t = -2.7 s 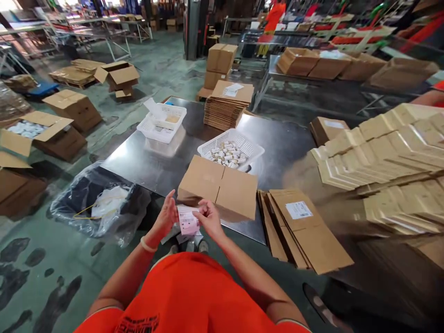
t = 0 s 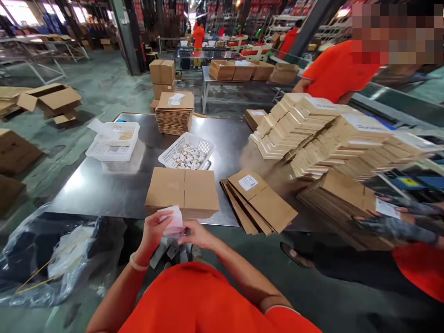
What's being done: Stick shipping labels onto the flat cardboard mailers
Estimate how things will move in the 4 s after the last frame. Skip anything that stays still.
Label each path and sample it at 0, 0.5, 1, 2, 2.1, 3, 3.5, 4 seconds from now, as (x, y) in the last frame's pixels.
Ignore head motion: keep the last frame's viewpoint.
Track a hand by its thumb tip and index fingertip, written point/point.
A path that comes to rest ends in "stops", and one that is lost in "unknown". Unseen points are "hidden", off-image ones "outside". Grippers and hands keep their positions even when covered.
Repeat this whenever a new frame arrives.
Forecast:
strip of shipping labels: (173, 223) (161, 231) (167, 218) (170, 226) (170, 228) (164, 221) (163, 233) (167, 221)
white shipping label: hidden (159, 226) (168, 204) (169, 184) (169, 186) (240, 183) stops
left hand: (172, 218)/(170, 214) (167, 228)/(163, 217) unknown
right hand: (180, 234)/(183, 229) (162, 220)/(164, 218) (175, 198)/(173, 201) (208, 176)/(210, 174) (215, 186)/(216, 188) (173, 232)/(176, 228) (159, 221)/(165, 220) (174, 202)/(174, 206)

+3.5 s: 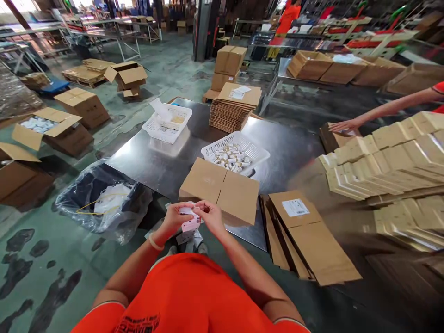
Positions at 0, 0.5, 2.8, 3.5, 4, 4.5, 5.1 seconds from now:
strip of shipping labels: (190, 220) (196, 211) (185, 220) (197, 207) (186, 217) (194, 216) (191, 216)
white shipping label: hidden hidden hidden (200, 201) (204, 179) stops
left hand: (197, 217)/(194, 209) (198, 216)/(197, 211) (169, 189)/(170, 188) (198, 218)/(197, 213) (186, 225)/(184, 223) (195, 213)/(199, 197) (190, 207)/(196, 195)
right hand: (191, 208)/(195, 209) (209, 196)/(207, 200) (191, 215)/(193, 207) (210, 192)/(207, 194) (209, 172)/(220, 158) (252, 189)/(254, 188) (246, 199)/(249, 201)

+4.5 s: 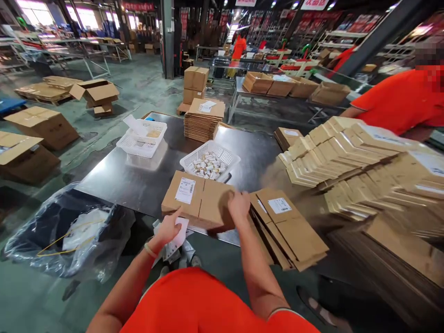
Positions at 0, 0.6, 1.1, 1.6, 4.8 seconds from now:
strip of shipping labels: (180, 231) (177, 232) (181, 234) (168, 233) (174, 238)
flat cardboard mailer: (201, 199) (199, 198) (300, 215) (286, 223) hidden
white shipping label: (185, 191) (184, 190) (277, 193) (270, 203) hidden
left hand: (180, 227)/(183, 210) (175, 223)/(179, 208) (181, 237)/(184, 225) (158, 210)/(156, 207) (169, 223)/(170, 214)
right hand: (229, 193)/(231, 192) (226, 204)/(229, 205) (302, 224)/(309, 227) (174, 235)/(175, 227) (175, 225)/(179, 223)

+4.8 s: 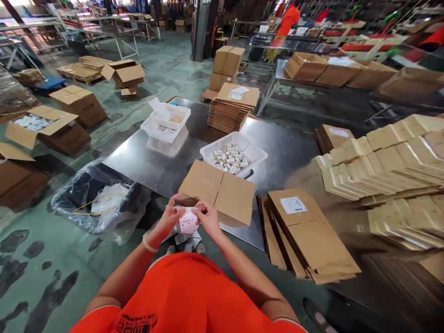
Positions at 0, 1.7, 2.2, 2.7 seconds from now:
flat cardboard mailer: (218, 191) (217, 189) (328, 220) (324, 231)
left hand: (185, 206)/(186, 199) (194, 214)/(198, 201) (196, 220)/(198, 214) (185, 197)/(182, 193)
right hand: (191, 210)/(195, 209) (247, 202)/(247, 205) (344, 239)/(342, 243) (189, 222)/(193, 218)

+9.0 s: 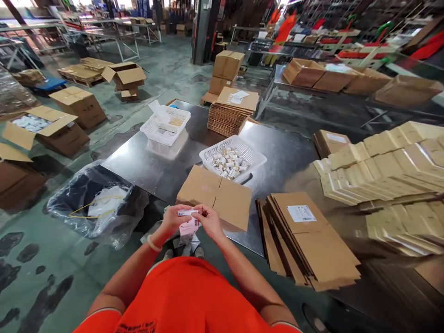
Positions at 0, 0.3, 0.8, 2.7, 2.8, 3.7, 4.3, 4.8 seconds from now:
strip of shipping labels: (188, 224) (190, 221) (185, 213) (180, 222) (182, 226) (187, 217) (192, 221) (190, 219)
white shipping label: (187, 214) (190, 214) (201, 185) (309, 217) stops
white shipping label: hidden hidden hidden hidden (180, 220) (197, 190) (201, 185) (202, 183)
left hand: (194, 221)/(192, 212) (194, 221)/(194, 214) (189, 225)/(186, 223) (169, 197)/(170, 195) (178, 210)/(178, 203) (191, 219)/(188, 218) (194, 217)/(199, 207) (196, 216)/(200, 208)
right hand: (191, 212)/(192, 211) (201, 208)/(199, 211) (210, 177)/(214, 170) (185, 219)/(187, 212) (185, 217)/(186, 211) (208, 176)/(210, 174) (229, 186)/(234, 184) (252, 208)/(253, 206)

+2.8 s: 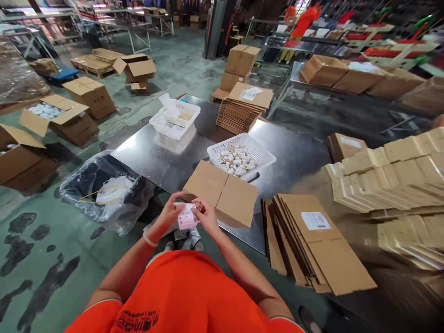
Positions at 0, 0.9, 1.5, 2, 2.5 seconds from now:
strip of shipping labels: (187, 217) (192, 210) (197, 213) (195, 212) (202, 217)
white shipping label: (186, 210) (204, 184) (208, 179) (209, 178) hidden
left hand: (184, 201)/(184, 195) (196, 212)/(193, 211) (198, 210)/(204, 201) (201, 209)/(205, 202) (204, 223)/(206, 211)
right hand: (191, 209)/(192, 204) (215, 171)/(217, 170) (236, 183)/(241, 182) (258, 206)/(259, 205) unknown

